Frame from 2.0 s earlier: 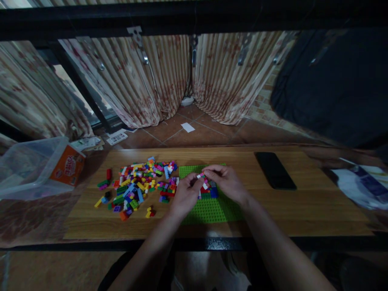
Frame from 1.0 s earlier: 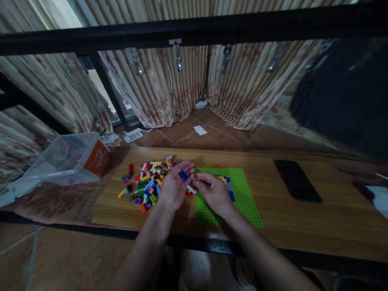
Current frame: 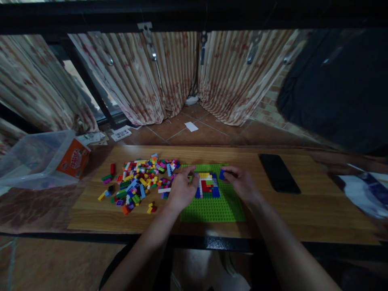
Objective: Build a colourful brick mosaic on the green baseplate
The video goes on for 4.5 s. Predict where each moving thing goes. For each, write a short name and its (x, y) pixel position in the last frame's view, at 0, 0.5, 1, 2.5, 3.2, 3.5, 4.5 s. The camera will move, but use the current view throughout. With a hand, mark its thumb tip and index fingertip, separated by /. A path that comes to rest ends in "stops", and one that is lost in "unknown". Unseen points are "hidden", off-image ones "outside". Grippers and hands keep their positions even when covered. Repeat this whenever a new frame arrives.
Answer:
dark blue brick: (222, 175) (215, 175) (215, 176) (214, 175) (212, 174) (214, 176) hidden
small lavender brick: (195, 175) (197, 175) (197, 176) hidden hidden hidden (207, 176)
left hand: (198, 175)/(198, 168) (197, 180)/(203, 173) (198, 181)/(203, 175) (218, 192)/(216, 179) (218, 192)/(216, 179) (204, 179)/(201, 166) (191, 165)/(197, 173)
right hand: (223, 173)/(219, 170) (216, 174)/(212, 171) (215, 175)/(212, 172) (215, 175)/(210, 174) (215, 175)/(210, 174) (223, 170)/(216, 168) (215, 179)/(211, 175)

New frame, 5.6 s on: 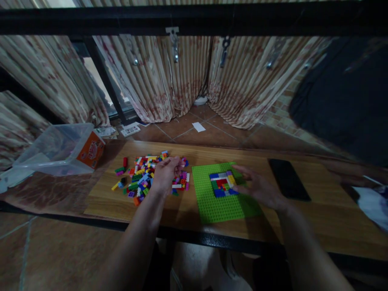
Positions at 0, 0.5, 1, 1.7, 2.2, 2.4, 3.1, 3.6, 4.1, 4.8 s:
small black brick: hidden hidden hidden hidden (194, 169) (208, 174) (219, 174) (228, 166) (229, 170) (238, 165)
left hand: (183, 157)/(182, 162) (177, 160)/(176, 165) (167, 180)/(171, 176) (173, 171)/(174, 166) (192, 169)/(194, 164) (205, 173)/(204, 170) (218, 173)/(214, 173) (212, 171)/(214, 170) (212, 175)/(212, 170) (227, 176)/(227, 174)
right hand: (234, 186)/(231, 168) (230, 196)/(227, 170) (228, 190)/(227, 169) (223, 180)/(220, 173) (213, 179)/(211, 171) (209, 180)/(207, 170) (219, 177)/(214, 176) (228, 171)/(224, 168) (230, 174)/(228, 170) (239, 168)/(236, 167)

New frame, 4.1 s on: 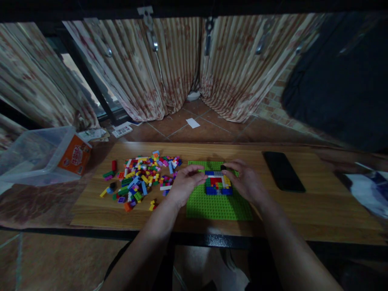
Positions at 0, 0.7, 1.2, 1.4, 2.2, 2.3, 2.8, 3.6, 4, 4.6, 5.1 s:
small black brick: (223, 167) (232, 161) (228, 166) (226, 165) (213, 169) stops
left hand: (205, 173)/(205, 169) (221, 173)/(221, 171) (220, 174)/(221, 172) (219, 173)/(221, 174) (204, 171)/(208, 166) (203, 172)/(208, 167) (206, 176)/(211, 171) (208, 178)/(212, 171) (209, 179)/(212, 172) (210, 182)/(212, 174) (207, 177)/(209, 166)
right hand: (224, 171)/(221, 167) (233, 164)/(230, 163) (228, 169)/(225, 167) (227, 168)/(223, 167) (215, 173)/(212, 170) (214, 174)/(211, 172) (215, 175)/(212, 173) (216, 174)/(212, 171) (217, 173)/(211, 172) (216, 173)/(210, 175) (222, 170)/(217, 162)

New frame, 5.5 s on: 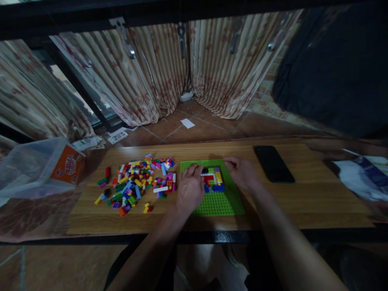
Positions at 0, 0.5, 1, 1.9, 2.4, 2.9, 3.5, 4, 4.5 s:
left hand: (201, 178)/(203, 167) (205, 181)/(204, 171) (206, 181)/(206, 173) (206, 173)/(209, 168) (207, 174)/(207, 166) (161, 167)/(166, 165) (114, 194)/(115, 192) (125, 189)/(126, 186) (157, 172)/(161, 175)
right hand: (226, 162)/(221, 161) (218, 168)/(211, 167) (216, 168)/(210, 168) (211, 169)/(209, 169) (211, 170)/(209, 169) (219, 163)/(219, 162) (216, 165)/(216, 165) (215, 165)/(215, 165) (216, 160)/(215, 161)

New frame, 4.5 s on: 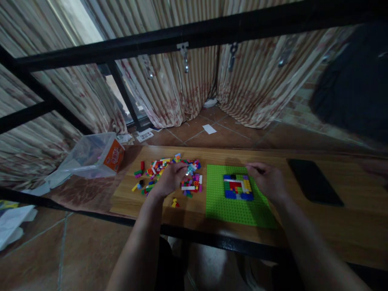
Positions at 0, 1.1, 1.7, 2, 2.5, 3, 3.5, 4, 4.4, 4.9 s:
dark green brick: (190, 168) (250, 169) (227, 176) stops
left hand: (188, 170)/(190, 174) (217, 172)/(219, 172) (221, 176)/(224, 169) (221, 176)/(223, 168) (223, 178)/(226, 177) (224, 181)/(227, 180) (219, 183)/(226, 183) (221, 185)/(227, 180) (224, 186)/(228, 183) (223, 185)/(226, 180)
right hand: (247, 167)/(244, 167) (253, 172)/(249, 169) (229, 176)/(226, 174) (227, 176)/(224, 174) (230, 176)/(224, 174) (229, 180)/(224, 174) (231, 181)/(224, 169) (231, 181)/(225, 165) (230, 181)/(225, 162) (231, 181)/(229, 162)

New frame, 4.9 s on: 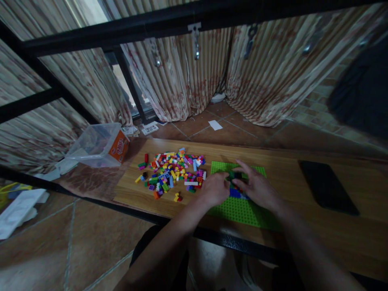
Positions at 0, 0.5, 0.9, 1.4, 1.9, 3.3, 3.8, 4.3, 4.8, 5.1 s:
long white brick: (191, 184) (191, 184) (195, 183) (192, 182) (189, 180) (195, 169) stops
small pink brick: hidden hidden hidden hidden (202, 184) (237, 174) stops
left hand: (227, 182)/(230, 178) (192, 180)/(197, 181) (192, 184)/(196, 185) (187, 175)/(190, 178) (189, 176)/(193, 176) (196, 171)/(197, 173) (195, 172)/(197, 174) (195, 171)/(196, 174) (194, 171)/(197, 173) (192, 173)/(196, 174)
right hand: (235, 179)/(235, 159) (241, 172)/(236, 164) (230, 177)/(224, 172) (198, 191)/(195, 189) (200, 188)/(199, 184) (238, 175)/(233, 173) (234, 176)/(234, 173) (241, 168)/(237, 168) (235, 172)/(232, 173) (235, 173)/(233, 173)

